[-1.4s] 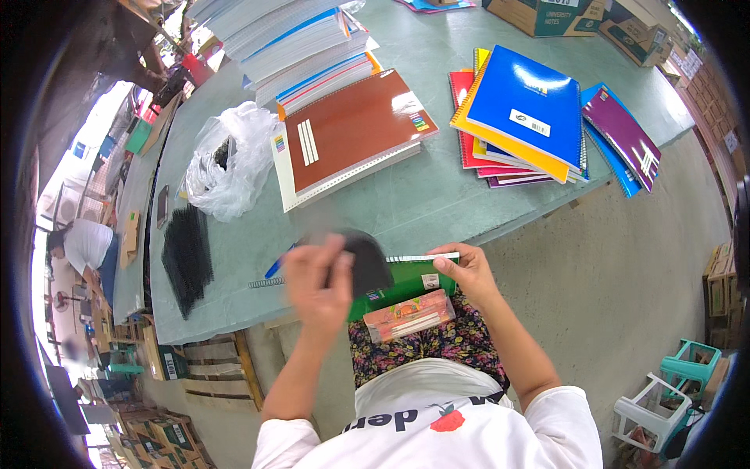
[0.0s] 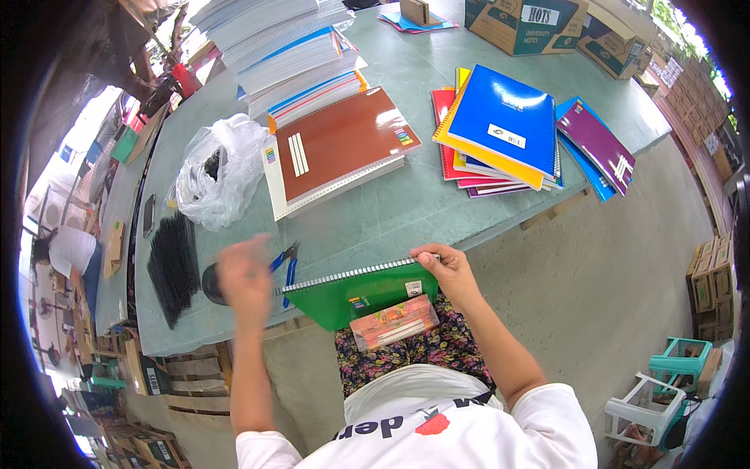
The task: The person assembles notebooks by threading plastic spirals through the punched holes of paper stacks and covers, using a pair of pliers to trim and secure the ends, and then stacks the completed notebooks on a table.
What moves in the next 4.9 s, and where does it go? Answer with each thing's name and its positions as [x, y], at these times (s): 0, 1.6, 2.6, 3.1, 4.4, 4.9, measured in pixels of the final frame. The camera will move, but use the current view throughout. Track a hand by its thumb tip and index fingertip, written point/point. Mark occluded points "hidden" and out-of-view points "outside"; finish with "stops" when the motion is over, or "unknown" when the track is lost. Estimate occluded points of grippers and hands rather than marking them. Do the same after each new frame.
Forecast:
green notebook: [357, 293] [337, 301] [345, 295] [326, 303] [490, 106] [474, 118]
blue-handled pliers: [287, 265] [234, 283] [283, 330] [263, 273] [242, 254] [242, 254]
black spiral coil: [352, 273] [340, 265] [354, 263] [351, 267] [470, 130] [468, 139]
left hand: [262, 259]/[262, 243] [261, 289]/[256, 276] [300, 312]/[309, 319] [290, 270]/[291, 273] [205, 321]/[208, 309] [298, 238]/[293, 216]
right hand: [416, 273]/[407, 254] [297, 289]/[291, 276] [304, 288]/[302, 279] [305, 294]/[299, 285] [480, 102]/[476, 87] [321, 207]/[300, 195]

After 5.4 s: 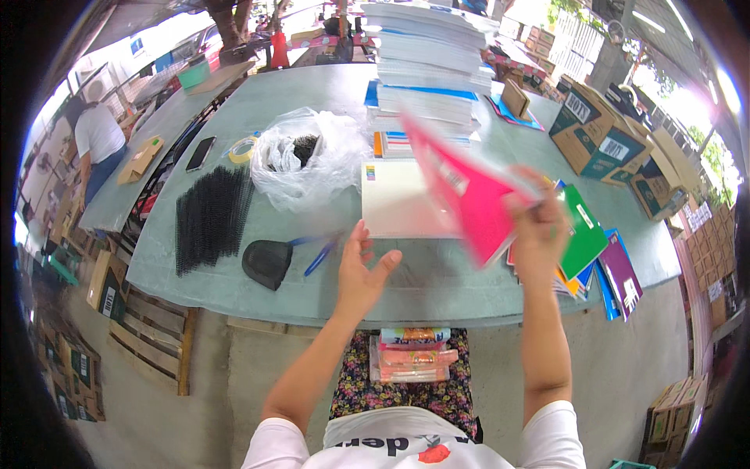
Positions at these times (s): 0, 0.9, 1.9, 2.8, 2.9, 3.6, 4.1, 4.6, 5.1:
pink notebook: [471, 197] [420, 328] [424, 336] [425, 331] [425, 331] [424, 331] [427, 332] [411, 334] [403, 336]
brown notebook: [431, 245] [421, 303] [411, 310] [419, 305] stops
black rubber pad: [267, 263] [267, 263] [267, 263] [267, 263] [267, 263] [267, 263] [256, 245] [361, 328] [349, 320]
black spiral coil: hidden hidden [208, 202] [339, 332] [337, 334] [289, 336] [298, 320] [295, 309] [311, 309]
left hand: [391, 256]/[375, 226] [245, 233]/[242, 234] [179, 208]/[177, 211] [350, 327]/[347, 328] [345, 322]/[344, 329] [336, 331]/[328, 320] [243, 255]/[224, 238] [345, 332]/[352, 313] [333, 326]/[334, 311]
right hand: [502, 199]/[505, 173] [454, 354]/[457, 348] [388, 344]/[378, 328] [367, 319]/[360, 310] [367, 320]/[360, 313] [357, 318]/[361, 311] [356, 323]/[356, 314] [424, 325]/[427, 318] [403, 326]/[408, 321]

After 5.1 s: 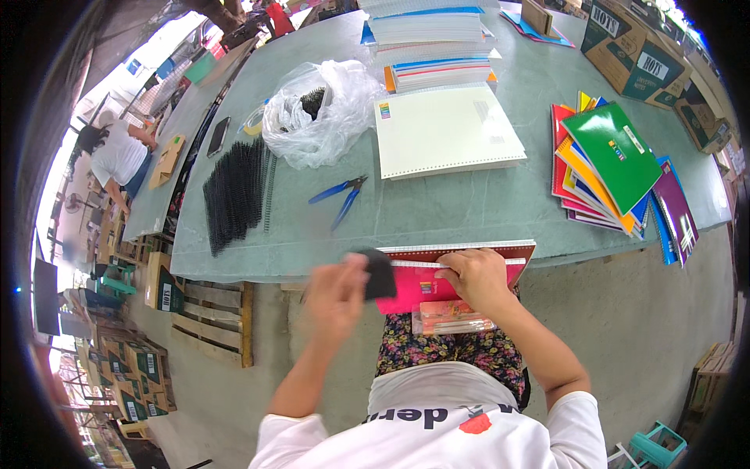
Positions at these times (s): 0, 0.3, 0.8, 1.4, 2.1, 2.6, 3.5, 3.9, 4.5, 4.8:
pink notebook: [438, 285] [434, 283] [440, 281] [458, 280] [437, 277] [449, 282] [453, 282] [463, 282] [429, 279] [418, 285]
black rubber pad: [373, 274] [397, 294] [413, 288] [423, 266] [460, 298] [486, 264] [468, 211] stops
black spiral coil: [332, 267] [342, 266] [359, 255] [412, 258] [413, 257] [401, 263] [419, 263] [430, 263] [433, 264] [424, 264]
left hand: [357, 282]/[353, 267] [379, 291]/[383, 282] [382, 280]/[384, 260] [404, 258]/[406, 235] [449, 283]/[468, 267] [480, 266]/[493, 242] [464, 288]/[459, 274] [469, 277]/[465, 265] [497, 281]/[496, 265] [507, 291]/[510, 279]
right hand: [437, 274]/[442, 267] [435, 274]/[440, 267] [446, 280]/[450, 266] [492, 275]/[489, 260] [496, 268]/[489, 263] [506, 255]/[484, 260] [486, 277]/[484, 262] [485, 279]/[484, 265] [491, 283]/[487, 277] [496, 286]/[492, 283]

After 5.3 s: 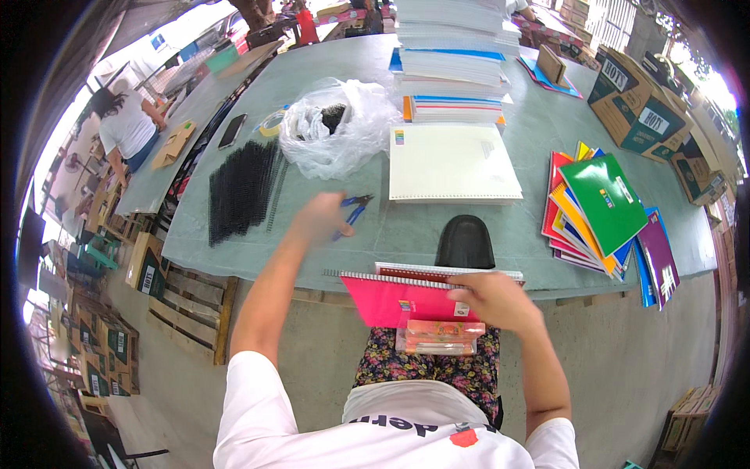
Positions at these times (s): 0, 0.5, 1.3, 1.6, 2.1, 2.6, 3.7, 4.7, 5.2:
pink notebook: [412, 301] [434, 301] [436, 298] [438, 301] [437, 302] [460, 268] [603, 211] stops
brown notebook: [439, 274] [439, 274] [439, 274] [439, 274] [439, 274] [439, 274] [439, 295] [436, 298] [434, 298]
blue-handled pliers: [353, 209] [326, 292] [342, 298] [349, 296] [318, 196] [330, 212] [320, 222] stops
black spiral coil: [404, 280] [426, 281] [439, 277] [438, 283] [439, 287] [479, 230] [589, 239] stops
black spiral coil: hidden hidden hidden hidden hidden hidden hidden [336, 353] [333, 295]
left hand: [349, 222]/[347, 200] [334, 310]/[335, 297] [344, 314]/[348, 305] [360, 311]/[360, 309] [337, 205]/[331, 205] [321, 220]/[310, 203] [170, 222]/[181, 213] [369, 281]/[363, 280] [368, 280]/[362, 271]
right hand: [448, 297]/[451, 285] [356, 284]/[360, 272] [371, 281]/[367, 272] [371, 279]/[374, 274] [366, 295]/[367, 285] [518, 278]/[520, 261] [393, 271]/[396, 265] [389, 280]/[385, 272] [383, 285]/[383, 277]

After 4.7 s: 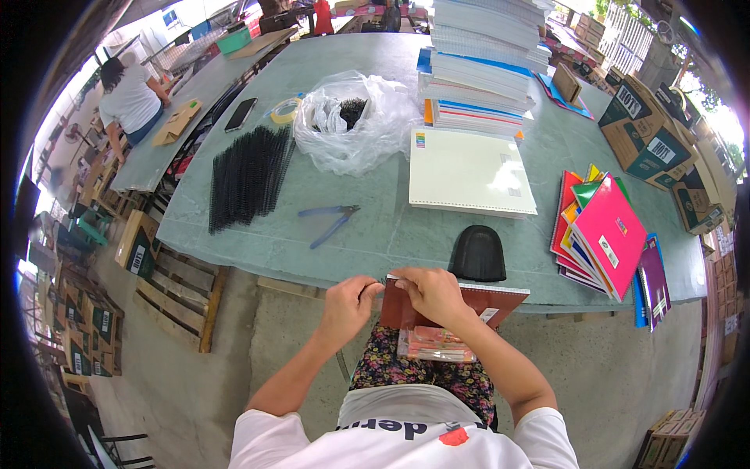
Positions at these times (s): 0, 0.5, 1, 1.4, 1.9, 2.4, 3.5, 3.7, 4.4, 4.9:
brown notebook: [451, 307] [449, 309] [454, 305] [471, 308] [472, 309] [470, 301] [464, 304] [454, 306] [470, 302] [483, 304]
black rubber pad: [478, 253] [478, 253] [478, 253] [476, 254] [378, 305] [328, 286] [394, 326] [393, 306] [414, 308] [429, 312]
black spiral coil: [341, 358] [341, 297] [357, 274] [358, 275] [360, 276] [361, 278] [363, 280] [364, 280] [377, 272] [395, 270]
left hand: [379, 285]/[371, 283] [379, 285]/[373, 274] [376, 277]/[372, 264] [471, 250]/[477, 225] [352, 292]/[356, 267] [294, 271]/[270, 244] [380, 308]/[397, 295] [381, 290]/[389, 278] [402, 297]/[414, 286] [413, 300]/[426, 293]
right hand: [398, 285]/[394, 277] [393, 290]/[393, 282] [389, 284]/[397, 278] [391, 291]/[397, 285] [414, 299]/[424, 289] [379, 289]/[390, 281] [435, 294]/[442, 287] [433, 296]/[441, 293] [435, 295]/[445, 293] [501, 317]/[505, 309]

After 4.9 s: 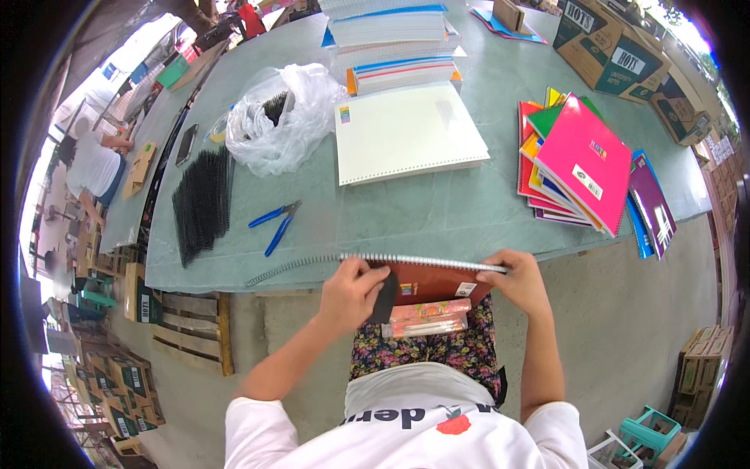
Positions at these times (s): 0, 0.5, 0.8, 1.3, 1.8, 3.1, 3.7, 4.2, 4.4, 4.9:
brown notebook: [424, 283] [426, 284] [431, 281] [436, 280] [428, 280] [429, 287] [423, 287] [403, 281] [402, 271] [405, 268]
black rubber pad: [382, 295] [400, 298] [412, 289] [430, 256] [432, 292] [471, 224] stops
black spiral coil: [346, 257] [367, 258] [365, 257] [461, 257] [394, 256] [417, 263] [403, 266] [404, 263] [392, 249] [392, 246]
left hand: [373, 283]/[383, 273] [389, 281]/[399, 268] [403, 281]/[415, 268] [409, 247]/[426, 228] [428, 275]/[438, 264] [441, 180]/[436, 174] [468, 270]/[459, 261] [482, 286]/[482, 275] [485, 255]/[484, 244] [494, 263]/[493, 257]
right hand: [479, 280]/[481, 269] [470, 272]/[467, 260] [472, 273]/[469, 263] [471, 270]/[469, 258] [475, 260]/[468, 258] [484, 256]/[476, 249] [482, 265]/[482, 256] [482, 280]/[479, 275] [477, 262]/[473, 259] [491, 263]/[490, 265]

